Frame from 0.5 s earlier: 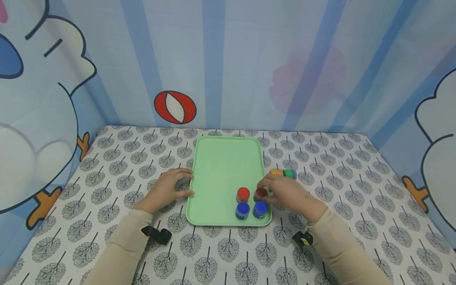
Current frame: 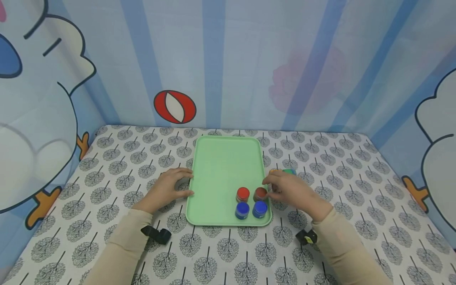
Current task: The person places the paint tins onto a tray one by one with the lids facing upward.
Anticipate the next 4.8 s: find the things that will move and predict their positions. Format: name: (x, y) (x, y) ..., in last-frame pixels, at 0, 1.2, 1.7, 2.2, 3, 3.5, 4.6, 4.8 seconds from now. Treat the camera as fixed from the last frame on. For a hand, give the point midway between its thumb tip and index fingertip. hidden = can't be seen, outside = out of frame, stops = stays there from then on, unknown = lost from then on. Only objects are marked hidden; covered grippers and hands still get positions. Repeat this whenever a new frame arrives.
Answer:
right hand: (262, 186) (272, 182) (277, 182) stops

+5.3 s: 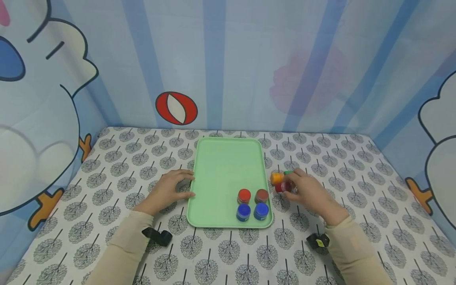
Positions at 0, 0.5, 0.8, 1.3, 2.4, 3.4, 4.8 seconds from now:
dark red paint tin: (281, 188) (282, 184) (280, 182) (273, 178) (254, 181) (247, 183) (245, 183)
right hand: (278, 185) (277, 181) (275, 178) (269, 175) (251, 179) (242, 181) (242, 180)

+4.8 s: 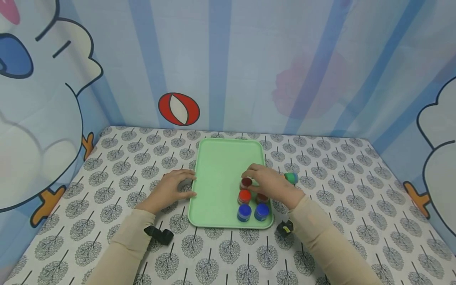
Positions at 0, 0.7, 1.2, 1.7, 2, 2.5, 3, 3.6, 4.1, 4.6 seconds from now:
right hand: (243, 180) (248, 177) (257, 174) (265, 174) (269, 175) (276, 175) (283, 173) (288, 174) stops

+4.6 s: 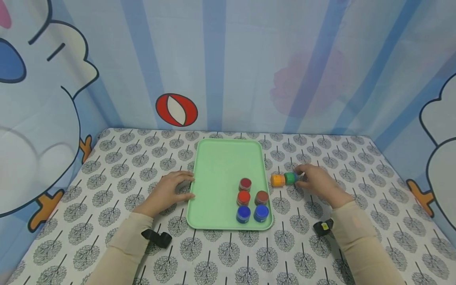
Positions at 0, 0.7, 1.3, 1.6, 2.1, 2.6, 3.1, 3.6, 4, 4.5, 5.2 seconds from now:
green paint tin: (291, 178) (292, 178) (294, 178) (296, 176) (294, 173) (283, 172) (266, 179) (262, 183) stops
right hand: (289, 176) (290, 175) (292, 175) (293, 174) (290, 171) (279, 171) (263, 176) (259, 179) stops

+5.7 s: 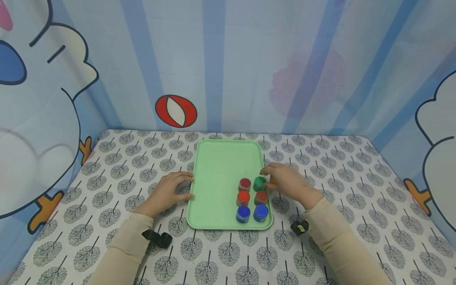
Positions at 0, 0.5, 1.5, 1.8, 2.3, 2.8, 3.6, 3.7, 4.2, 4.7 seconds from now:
right hand: (259, 178) (262, 174) (273, 173) (275, 174) (276, 175) (276, 177) (276, 178) (275, 178) (274, 176) (272, 174)

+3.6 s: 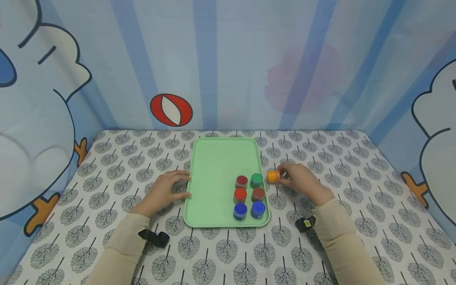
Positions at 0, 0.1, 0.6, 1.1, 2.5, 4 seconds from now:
orange paint tin: (274, 177) (274, 176) (274, 176) (273, 174) (263, 168) (256, 168)
right hand: (273, 175) (272, 175) (271, 173) (269, 171) (260, 164) (252, 168)

